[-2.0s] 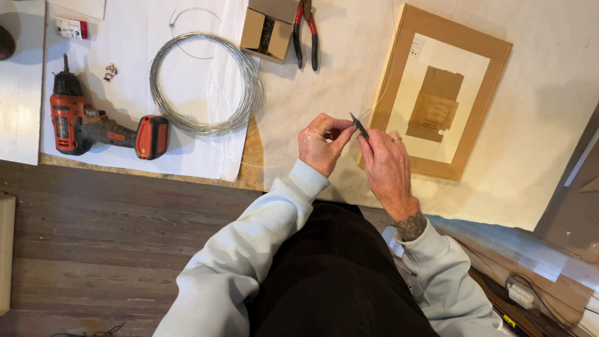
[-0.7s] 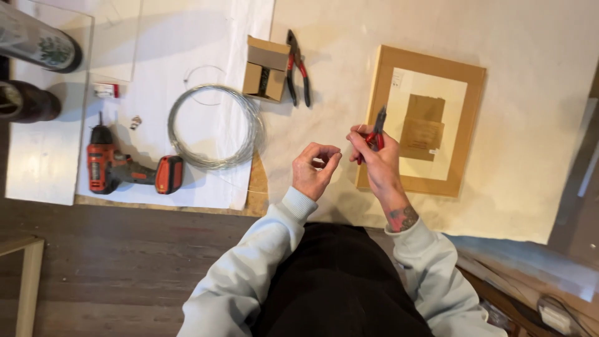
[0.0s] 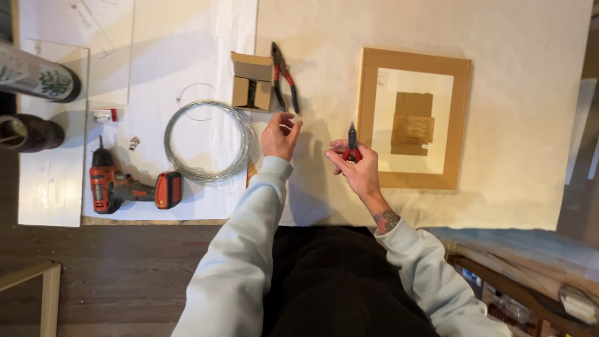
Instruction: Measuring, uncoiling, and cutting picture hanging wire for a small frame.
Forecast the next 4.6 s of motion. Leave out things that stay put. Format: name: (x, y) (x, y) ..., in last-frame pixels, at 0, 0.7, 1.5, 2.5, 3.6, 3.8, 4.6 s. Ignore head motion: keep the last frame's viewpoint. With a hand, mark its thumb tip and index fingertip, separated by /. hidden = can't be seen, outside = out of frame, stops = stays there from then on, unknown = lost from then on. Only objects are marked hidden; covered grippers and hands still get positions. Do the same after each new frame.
small red-handled wire cutters: (352, 147) (402, 178) (530, 173) stops
cut length of thin silver wire: hidden hidden (435, 169) (383, 187) (395, 195) (395, 195) (398, 192)
left hand: (299, 121)/(291, 117) (396, 150)/(395, 136) (414, 181)/(421, 172) (332, 182)/(327, 181) (330, 167)/(328, 167) (330, 168)/(328, 167) (327, 197)/(326, 190)
right hand: (330, 152)/(333, 143) (376, 183)/(375, 179) (480, 168)/(481, 154) (447, 172)/(441, 168) (458, 179)/(454, 179) (456, 177)/(455, 176) (470, 178)/(466, 171)

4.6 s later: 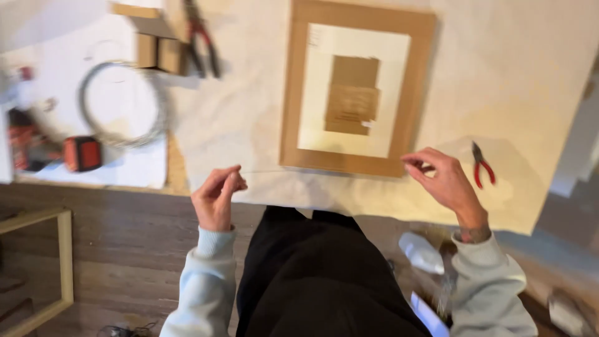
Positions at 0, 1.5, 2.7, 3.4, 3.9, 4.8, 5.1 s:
cut length of thin silver wire: (318, 171) outside outside outside outside (48, 113) (66, 139)
left hand: (235, 171)/(239, 164) outside outside outside outside outside outside/(0, 30)
right hand: (410, 162)/(407, 154) outside outside outside outside (72, 157)/(71, 156) (80, 185)/(81, 183)

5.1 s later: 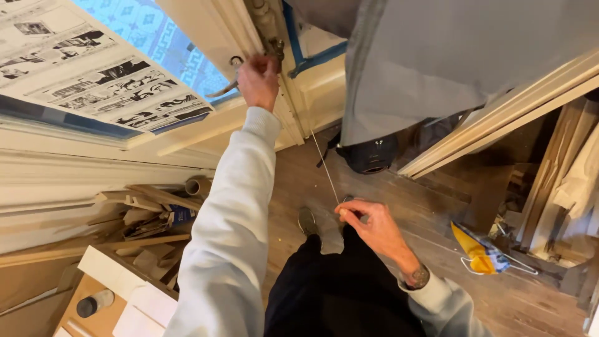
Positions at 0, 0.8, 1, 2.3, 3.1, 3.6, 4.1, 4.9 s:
cut length of thin silver wire: (324, 163) (322, 151) (313, 140) (259, 180) (240, 199) (218, 260) (274, 208) outside
left hand: (273, 56)/(271, 61) (270, 92)/(273, 95) (262, 133)/(264, 135) (254, 236)/(258, 238) (242, 265)/(245, 268) (209, 297)/(208, 299) (220, 230)/(227, 234) outside
right hand: (344, 212)/(339, 209) (335, 201)/(330, 201) (320, 181)/(314, 181) (286, 54)/(285, 55) (252, 53)/(246, 44) (240, 207)/(217, 190) (334, 239)/(323, 238) outside

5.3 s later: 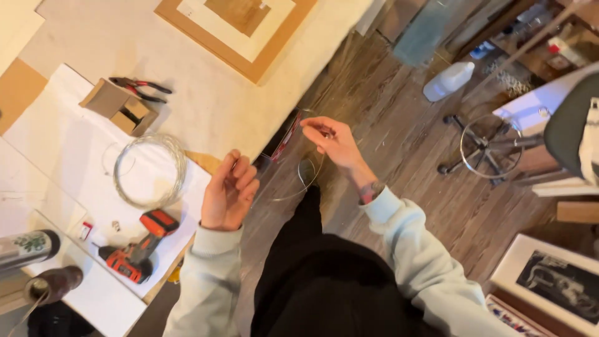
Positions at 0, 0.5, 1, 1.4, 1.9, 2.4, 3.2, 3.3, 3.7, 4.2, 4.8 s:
cut length of thin silver wire: (320, 167) (309, 91) (300, 27) (302, 20) outside (317, 19) (311, 19) (311, 19) (312, 16) stops
left hand: (230, 158)/(235, 158) (241, 76)/(243, 72) (240, 75)/(240, 76) (249, 64)/(249, 62) (274, 55)/(274, 52) (265, 60)/(265, 60) (248, 70)/(248, 71) (250, 69)/(250, 70) (250, 67)/(250, 69) (249, 68)/(249, 70) (254, 72)/(253, 73)
right hand: (307, 134)/(304, 127) outside outside outside outside outside outside outside outside outside outside

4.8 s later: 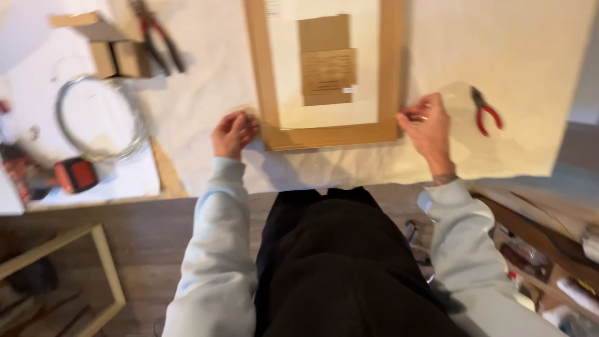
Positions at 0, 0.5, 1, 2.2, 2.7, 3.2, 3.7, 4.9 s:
small red-handled wire cutters: (484, 109) (484, 109) (484, 109) (484, 109) (484, 109) (484, 109) (484, 109) (359, 206)
cut length of thin silver wire: (326, 128) (325, 125) (324, 128) (322, 127) (321, 126) (344, 119) (394, 105) (455, 177)
left hand: (241, 116)/(242, 113) (241, 115)/(241, 113) (238, 114)/(239, 114) (237, 117)/(238, 115) (238, 116)/(240, 115) (319, 216)/(320, 182) (363, 156)/(369, 148) (317, 257)/(329, 224)
right hand: (396, 114)/(414, 103) (399, 111)/(415, 105) (396, 113)/(412, 104) (395, 114)/(411, 104) (395, 107)/(408, 101) (372, 131)/(409, 136) (380, 171)/(403, 176) (349, 206)/(345, 190)

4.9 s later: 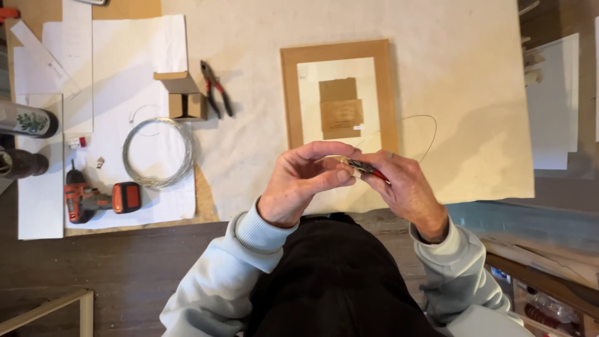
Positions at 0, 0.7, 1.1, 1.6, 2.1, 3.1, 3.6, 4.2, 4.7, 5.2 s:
small red-handled wire cutters: (369, 170) (332, 180) (345, 172) (334, 159) (328, 160) (315, 145) (315, 144) (312, 145) (304, 154) (302, 155)
cut length of thin silver wire: (426, 117) (382, 141) (370, 124) (363, 125) (355, 126) (382, 186) (376, 198) (337, 235) (356, 257) (353, 266)
left hand: (342, 177)/(349, 151) (291, 185)/(306, 160) (308, 174)/(324, 133) (343, 167)/(350, 155) (330, 178)/(332, 176) (325, 153)/(323, 162) (324, 150)/(318, 162) (320, 152)/(311, 159) (312, 161)/(308, 163) (310, 158)/(302, 169)
right hand: (361, 176)/(357, 156) (322, 181)/(320, 165) (338, 172)/(335, 156) (366, 161)/(359, 119) (350, 138)/(345, 126) (340, 126)/(337, 122) (341, 123)/(336, 121) (335, 142)/(345, 128) (366, 141)/(378, 131) (329, 151)/(339, 132)

